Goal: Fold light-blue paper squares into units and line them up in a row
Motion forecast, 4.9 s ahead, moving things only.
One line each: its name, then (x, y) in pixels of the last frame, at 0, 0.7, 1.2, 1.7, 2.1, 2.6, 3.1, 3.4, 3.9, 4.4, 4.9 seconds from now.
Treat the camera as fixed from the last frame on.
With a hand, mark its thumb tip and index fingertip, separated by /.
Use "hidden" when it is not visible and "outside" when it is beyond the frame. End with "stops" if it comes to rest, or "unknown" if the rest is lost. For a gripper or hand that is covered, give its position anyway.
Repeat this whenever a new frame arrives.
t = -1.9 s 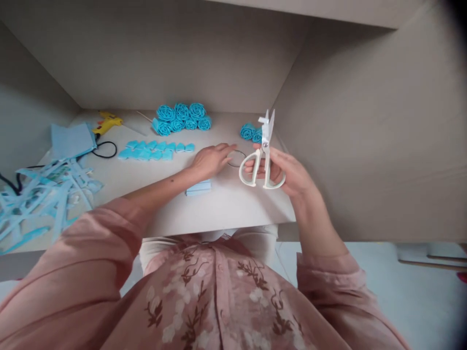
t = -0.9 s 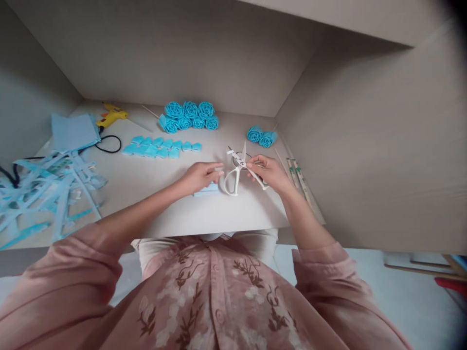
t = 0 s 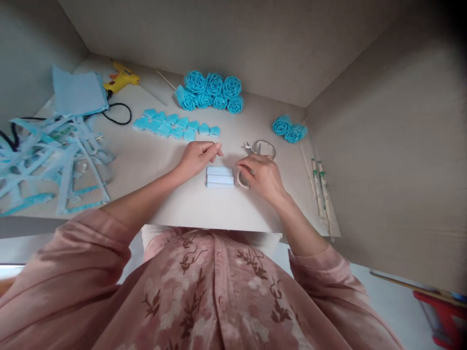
light-blue paper square: (220, 174) (216, 177) (219, 164) (218, 147) (219, 149) (220, 150) (221, 147) (225, 152) (233, 141) (228, 144) (229, 144)
left hand: (221, 144)/(219, 159) (222, 151)/(220, 165) (225, 147)/(227, 154) (223, 145)/(223, 135) (226, 148)/(225, 138) (227, 150)/(228, 141) (224, 155)/(226, 136) (225, 158)/(229, 139) (230, 150)/(230, 146) (228, 148)/(223, 158) (229, 150)/(224, 159)
right hand: (240, 165)/(236, 167) (220, 174)/(223, 173) (227, 161)/(225, 155) (243, 152)/(237, 142) (230, 157)/(228, 157) (233, 155)/(233, 155) (233, 152)/(236, 138) (229, 155)/(232, 133) (238, 149)/(239, 132) (233, 153)/(234, 136) (230, 155)/(232, 137)

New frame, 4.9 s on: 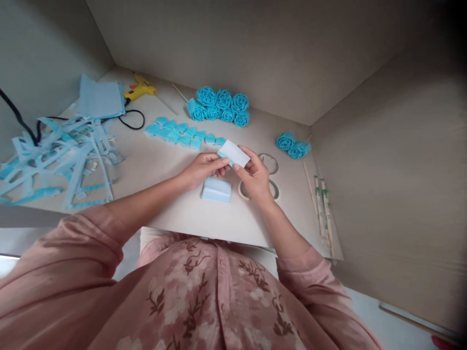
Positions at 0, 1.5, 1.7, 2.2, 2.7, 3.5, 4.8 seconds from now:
light-blue paper square: (233, 155) (229, 153) (228, 155) (232, 155) (235, 157) (231, 172) (234, 166)
right hand: (233, 165)/(237, 148) (233, 166)/(233, 166) (235, 163)/(236, 165) (235, 163)/(238, 150) (232, 164)/(234, 154) (237, 168)/(234, 168) (231, 165)/(235, 171)

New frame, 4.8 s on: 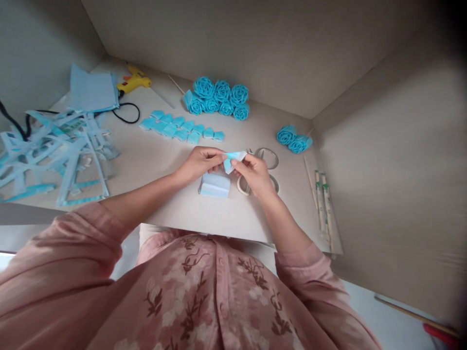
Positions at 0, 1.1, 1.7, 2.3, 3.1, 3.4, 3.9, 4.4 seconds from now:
light-blue paper square: (233, 160) (232, 160) (231, 157) (228, 151) stops
right hand: (229, 160)/(234, 166) (240, 152)/(237, 166) (240, 153)/(236, 151) (231, 162)/(228, 162) (232, 162)/(233, 144) (232, 164)/(229, 154) (232, 160)/(230, 161) (232, 159)/(234, 147)

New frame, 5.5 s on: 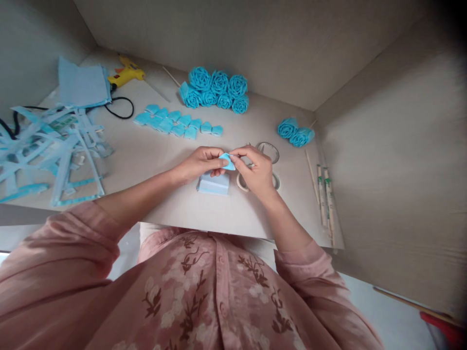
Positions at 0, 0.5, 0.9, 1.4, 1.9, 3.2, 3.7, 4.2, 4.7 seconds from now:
light-blue paper square: (227, 161) (226, 160) (226, 156) (227, 158) (227, 157) (224, 148) (223, 147) (224, 150) (227, 158)
small strip of white tape: hidden hidden hidden hidden hidden hidden (264, 149) (275, 142) (251, 150)
left hand: (232, 164)/(222, 168) (231, 158)/(223, 166) (229, 155)/(220, 162) (231, 158)/(220, 165) (231, 159)/(223, 162) (224, 150)/(217, 153) (225, 149)/(217, 151) (227, 152)/(218, 155) (230, 160)/(222, 162)
right hand: (231, 156)/(227, 158) (233, 158)/(222, 158) (243, 144)/(228, 153) (231, 152)/(233, 158) (230, 153)/(233, 158) (263, 153)/(259, 154) (268, 148)/(265, 151) (284, 141)/(274, 145) (260, 150)/(252, 148)

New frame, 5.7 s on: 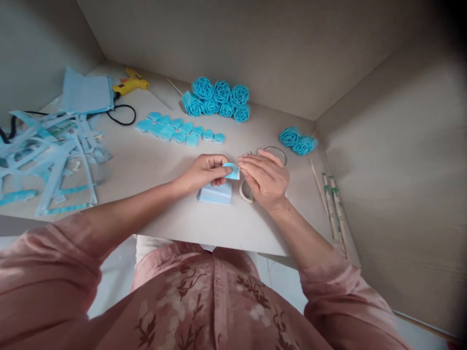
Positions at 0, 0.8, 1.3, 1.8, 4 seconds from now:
light-blue paper square: (231, 171) (228, 165) (230, 168) (230, 167) (269, 144)
right hand: (242, 169)/(232, 167) (233, 177)/(226, 164) (237, 170)/(232, 153) (239, 169)/(235, 153) (278, 147)/(278, 129)

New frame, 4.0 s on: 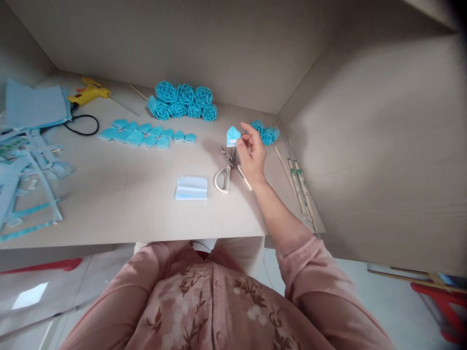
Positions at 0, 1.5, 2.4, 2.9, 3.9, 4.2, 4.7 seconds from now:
light-blue paper square: (233, 137) (224, 143) (198, 136) (190, 146) (198, 157) (201, 159) (202, 160)
right hand: (240, 139)/(240, 123) (229, 145)/(230, 128) (245, 133)/(241, 129) (230, 158)/(229, 158) (213, 148)/(209, 151) (216, 154)/(209, 155) (213, 155)/(209, 158)

